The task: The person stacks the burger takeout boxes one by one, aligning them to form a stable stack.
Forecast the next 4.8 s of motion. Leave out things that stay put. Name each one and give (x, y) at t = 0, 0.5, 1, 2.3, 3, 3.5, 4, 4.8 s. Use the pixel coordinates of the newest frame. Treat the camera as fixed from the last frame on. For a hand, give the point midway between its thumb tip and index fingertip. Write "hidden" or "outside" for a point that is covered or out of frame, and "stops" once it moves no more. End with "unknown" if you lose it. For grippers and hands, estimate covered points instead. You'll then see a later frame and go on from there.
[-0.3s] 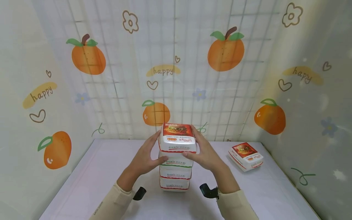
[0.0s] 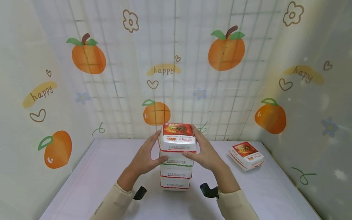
right hand: (197, 136) (197, 137) (197, 139) (197, 138) (203, 137) (217, 138) (231, 139) (250, 146)

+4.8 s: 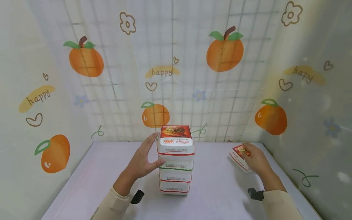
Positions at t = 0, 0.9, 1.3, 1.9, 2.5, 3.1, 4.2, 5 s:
red and white burger box: (244, 157) (239, 155) (239, 155) (238, 154) (234, 154) (233, 151) (231, 136) (223, 127)
left hand: (173, 144) (172, 144) (172, 144) (172, 143) (173, 141) (174, 139) (170, 131) (170, 129)
right hand: (251, 147) (255, 155) (253, 153) (249, 152) (247, 154) (247, 151) (247, 136) (240, 126)

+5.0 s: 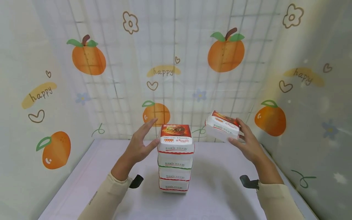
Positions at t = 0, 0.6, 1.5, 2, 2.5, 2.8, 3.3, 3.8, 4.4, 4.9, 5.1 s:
red and white burger box: (223, 126) (218, 121) (202, 117) (193, 118) (184, 119) (182, 120) (179, 122) (177, 123) stops
left hand: (171, 128) (170, 125) (171, 123) (174, 122) (175, 122) (175, 123) (173, 125) stops
right hand: (240, 126) (236, 123) (223, 117) (215, 117) (207, 118) (204, 119) (201, 120) stops

